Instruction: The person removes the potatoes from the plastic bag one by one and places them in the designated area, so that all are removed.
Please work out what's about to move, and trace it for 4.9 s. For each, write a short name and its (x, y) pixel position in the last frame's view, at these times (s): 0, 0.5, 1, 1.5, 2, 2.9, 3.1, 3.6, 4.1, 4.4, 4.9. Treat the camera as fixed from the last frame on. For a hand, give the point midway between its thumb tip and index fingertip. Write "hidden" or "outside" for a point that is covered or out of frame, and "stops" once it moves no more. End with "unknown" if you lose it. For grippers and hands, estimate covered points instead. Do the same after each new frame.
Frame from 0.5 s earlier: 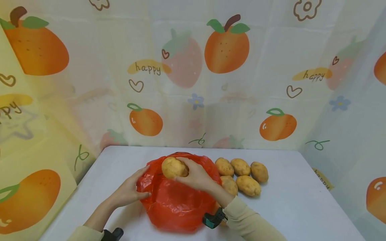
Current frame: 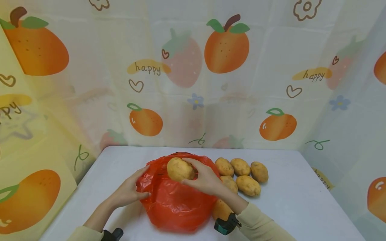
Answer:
large yellow potato: (180, 170) (195, 170) (213, 175) (231, 182) (248, 191) (250, 206) stops
right hand: (178, 169) (194, 170) (212, 176) (230, 182) (246, 191) (248, 204) (248, 205) stops

